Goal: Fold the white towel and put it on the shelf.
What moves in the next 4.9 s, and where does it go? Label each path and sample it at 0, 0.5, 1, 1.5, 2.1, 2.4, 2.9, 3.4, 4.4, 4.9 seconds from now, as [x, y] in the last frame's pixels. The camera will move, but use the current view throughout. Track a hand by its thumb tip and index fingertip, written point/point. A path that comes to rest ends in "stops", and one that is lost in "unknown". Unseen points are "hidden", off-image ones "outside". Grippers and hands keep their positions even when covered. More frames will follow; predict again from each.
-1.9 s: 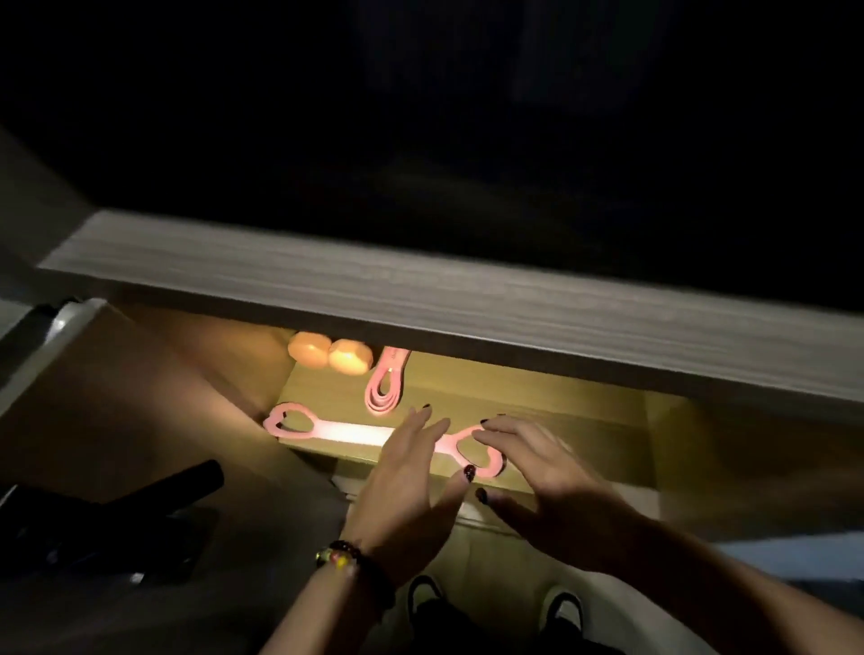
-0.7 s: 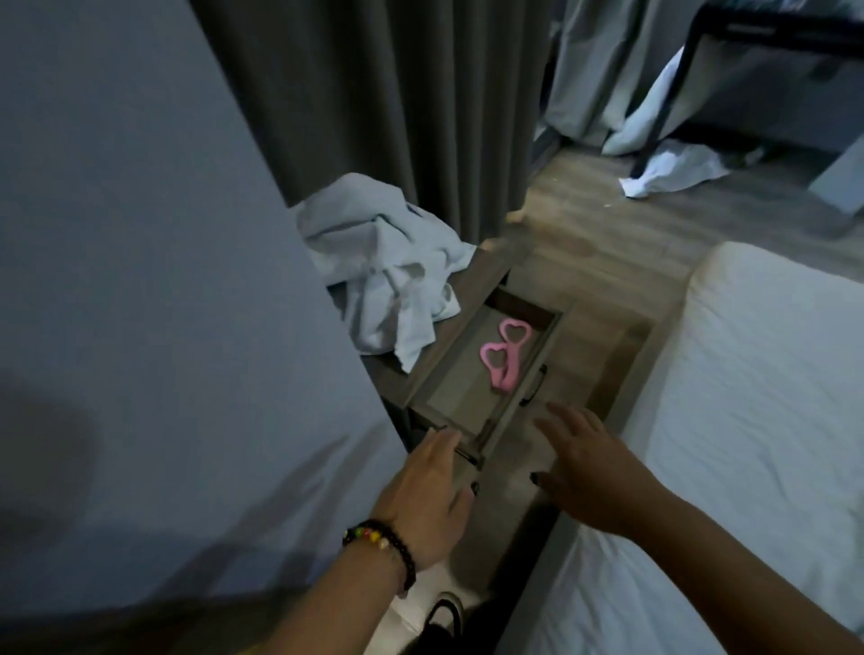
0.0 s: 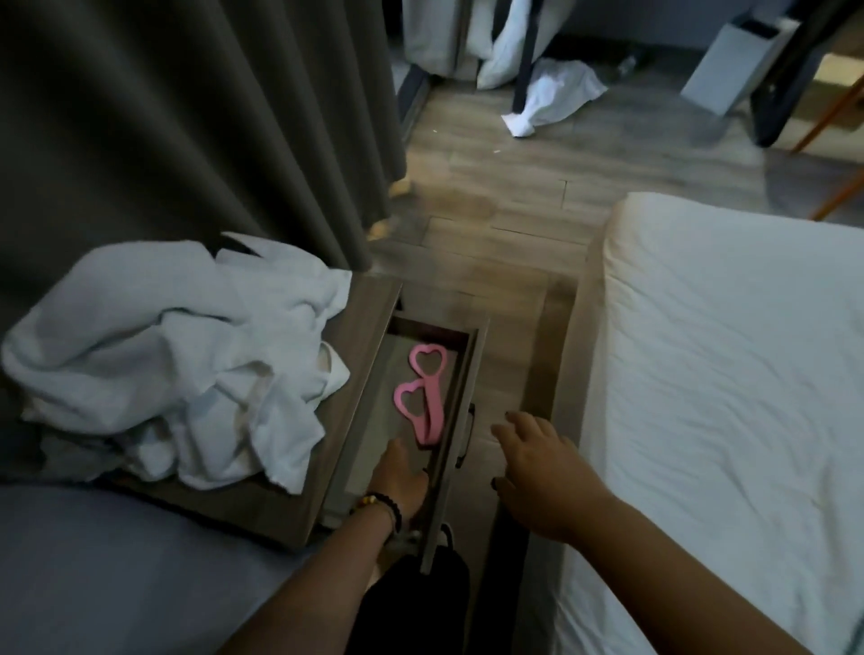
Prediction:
pink resistance band with heart handles: [425, 398] [428, 393] [434, 400] [431, 397] [320, 288] [203, 219] [50, 171] [64, 220] [168, 433] outside
white towel: [189, 354] [189, 354] [189, 354] [189, 354] [189, 354] [189, 354] [189, 354] [189, 354] [204, 339] [47, 217]
left hand: [422, 470]/[401, 440] [427, 419]/[438, 418] [441, 428]/[445, 425] [417, 383]/[425, 380] [268, 274]/[266, 257] [167, 234]/[141, 208] [29, 142]/[5, 155] [51, 167]/[60, 182] [119, 410]/outside outside
right hand: [485, 479]/[486, 419] [455, 395]/[451, 368] [445, 366]/[433, 350] [438, 348]/[416, 324] [306, 275]/[282, 253] [123, 167]/[105, 142] outside [30, 90]/outside [81, 302]/[51, 283] outside

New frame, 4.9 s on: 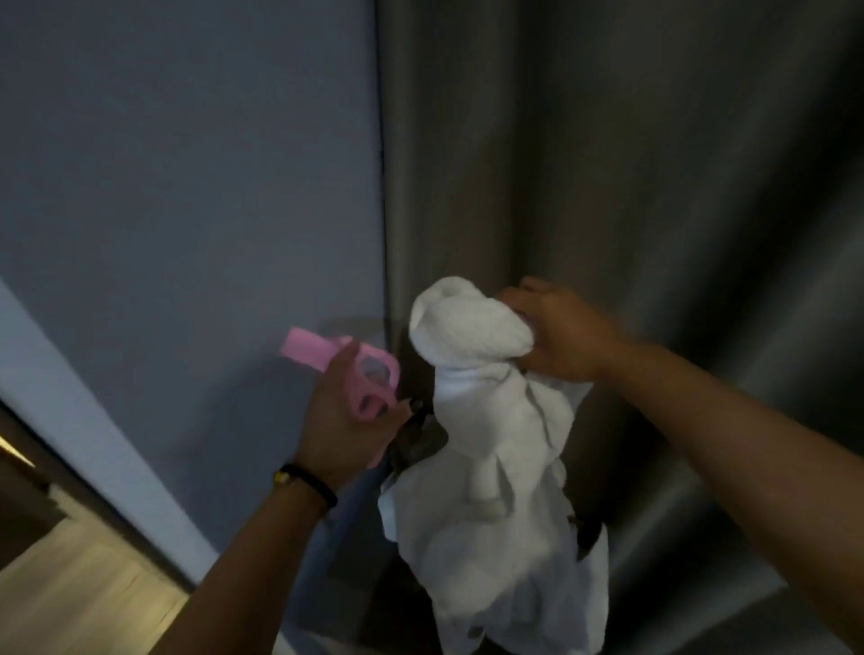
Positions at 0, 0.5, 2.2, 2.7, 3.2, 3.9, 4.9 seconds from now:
pink resistance band with heart handles: [354, 374] [493, 245] [368, 317] outside outside outside outside
white towel: [493, 473] [521, 447] [498, 396] [197, 539] [35, 589] outside outside
left hand: [416, 407]/[366, 348] [529, 351]/[504, 310] [519, 403]/[488, 345] [5, 583]/[40, 530] outside outside outside
right hand: [505, 359]/[490, 309] [561, 304]/[553, 225] [550, 301]/[533, 316] [226, 460]/[187, 475] outside outside outside

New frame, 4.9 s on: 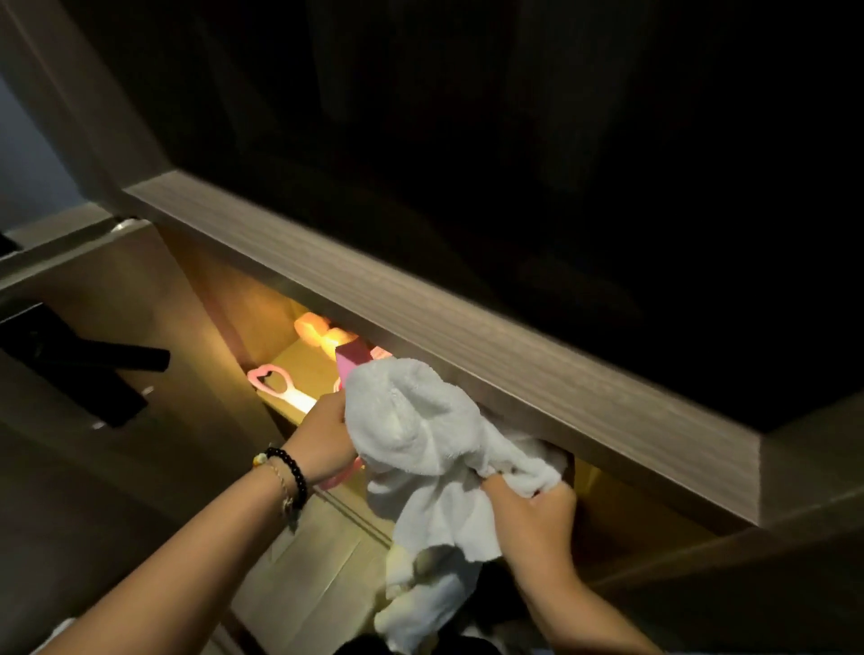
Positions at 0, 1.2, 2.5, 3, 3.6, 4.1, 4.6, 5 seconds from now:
pink resistance band with heart handles: [351, 367] [331, 483] [297, 571] [334, 579] [335, 501] [354, 417] [325, 410] [333, 407]
white towel: [432, 473] [548, 460] [568, 444] stops
left hand: [380, 420]/[385, 431] [334, 493]/[337, 467] [284, 584]/[275, 535] [226, 537]/[240, 517] unknown
right hand: [481, 481]/[485, 460] [515, 450]/[514, 406] [322, 615]/[311, 598] [435, 607]/[434, 602] [388, 506]/[388, 518] [385, 424]/[381, 429] [308, 420]/[311, 394] [323, 422]/[329, 413]

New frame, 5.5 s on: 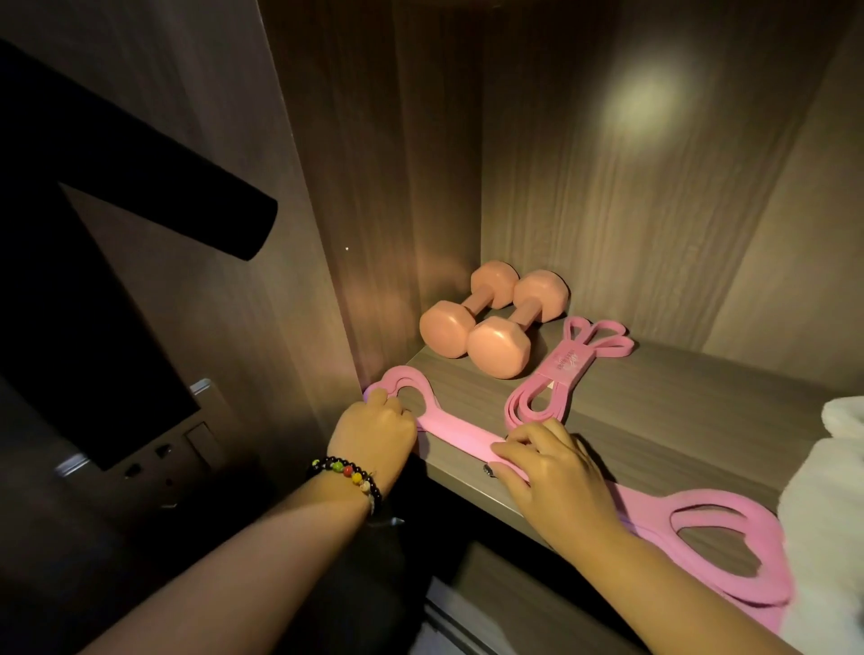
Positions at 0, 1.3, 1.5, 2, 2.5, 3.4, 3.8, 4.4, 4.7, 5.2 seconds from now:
pink resistance band with heart handles: [499, 450] [536, 464] [539, 465] [533, 466] [563, 476] [520, 477] stops
white towel: [826, 527] [826, 527] [826, 527] [826, 527] [826, 527] outside outside outside outside [856, 535]
left hand: [395, 418]/[397, 409] [631, 510]/[654, 476] [584, 496]/[595, 458] [441, 429]/[479, 407] [548, 427]/[540, 373] [720, 510]/[686, 432] outside unknown
right hand: [498, 485]/[499, 462] [758, 629]/[784, 608] [748, 635]/[787, 620] [737, 621]/[764, 610] [728, 625]/[747, 552] outside outside unknown

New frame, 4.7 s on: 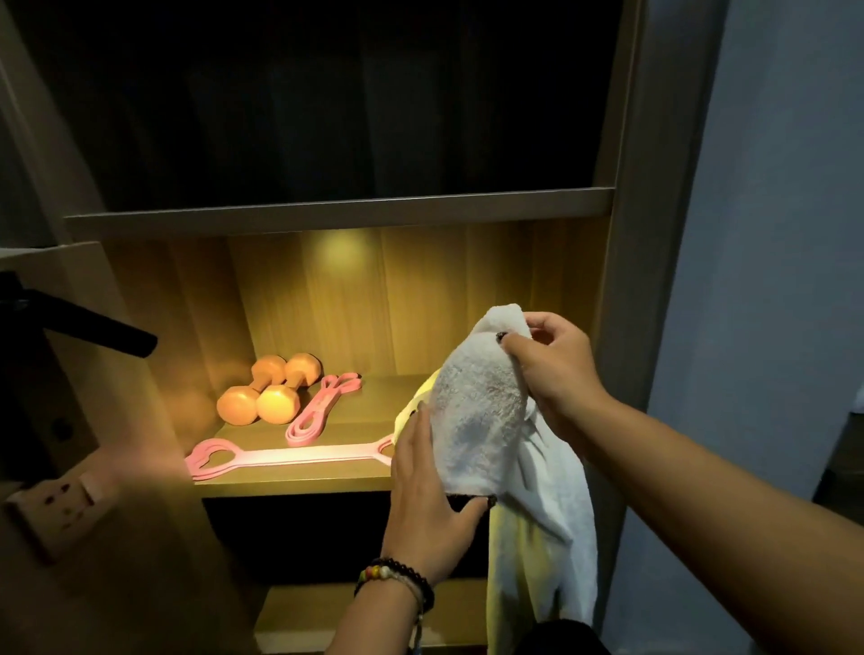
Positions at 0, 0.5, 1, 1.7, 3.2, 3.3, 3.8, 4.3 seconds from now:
white towel: [506, 452] [493, 438] [485, 421] [474, 589] [448, 605] [456, 598] [419, 592] [439, 635]
left hand: [493, 489]/[430, 397] [440, 412]/[458, 406] [407, 384]/[441, 397] [369, 487]/[356, 424] [439, 511]/[431, 453] [421, 487]/[434, 464] [323, 486]/[342, 492] [402, 494]/[419, 502]
right hand: [500, 336]/[505, 318] [489, 472]/[492, 409] [530, 353]/[553, 341] [486, 454]/[491, 457] [453, 449]/[442, 442] [449, 455]/[446, 440] [471, 488]/[473, 469] [431, 530]/[446, 497]

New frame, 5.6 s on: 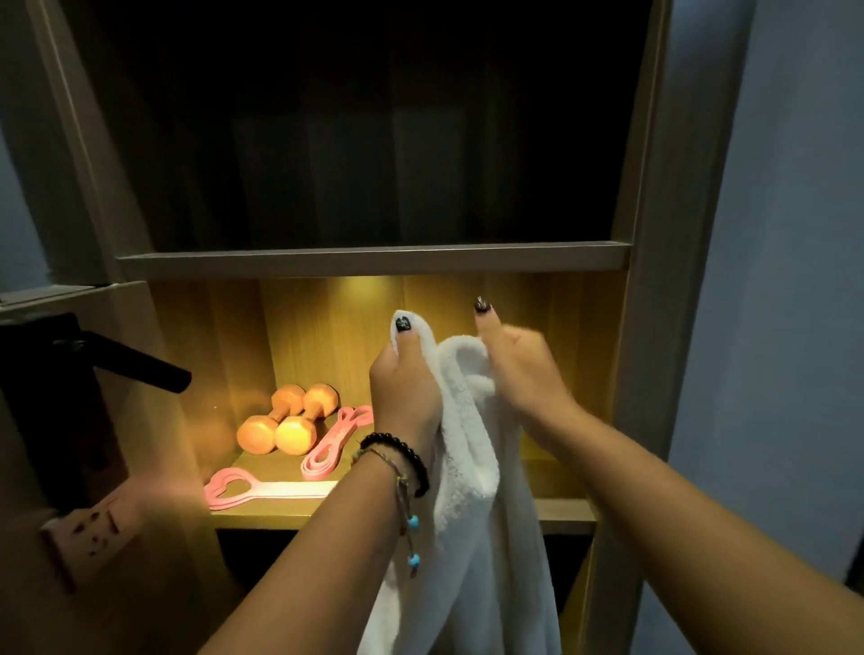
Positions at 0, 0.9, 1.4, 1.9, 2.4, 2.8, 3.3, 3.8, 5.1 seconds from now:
white towel: [466, 500] [445, 441] [473, 620] outside [464, 599] [484, 619] [447, 632] outside [464, 605]
left hand: [402, 321]/[434, 344] [295, 250]/[352, 255] [374, 403]/[424, 431] [245, 545]/[273, 548] [395, 414]/[423, 415] [410, 416]/[441, 468] [318, 440]/[345, 494] [452, 466]/[491, 498] [349, 466]/[391, 463]
right hand: [477, 302]/[484, 364] [491, 200]/[495, 263] [450, 405]/[468, 444] [459, 632]/[460, 640] [479, 442]/[468, 448] [480, 508]/[478, 532] [528, 497]/[531, 532] [491, 500]/[489, 528] [500, 401]/[497, 421]

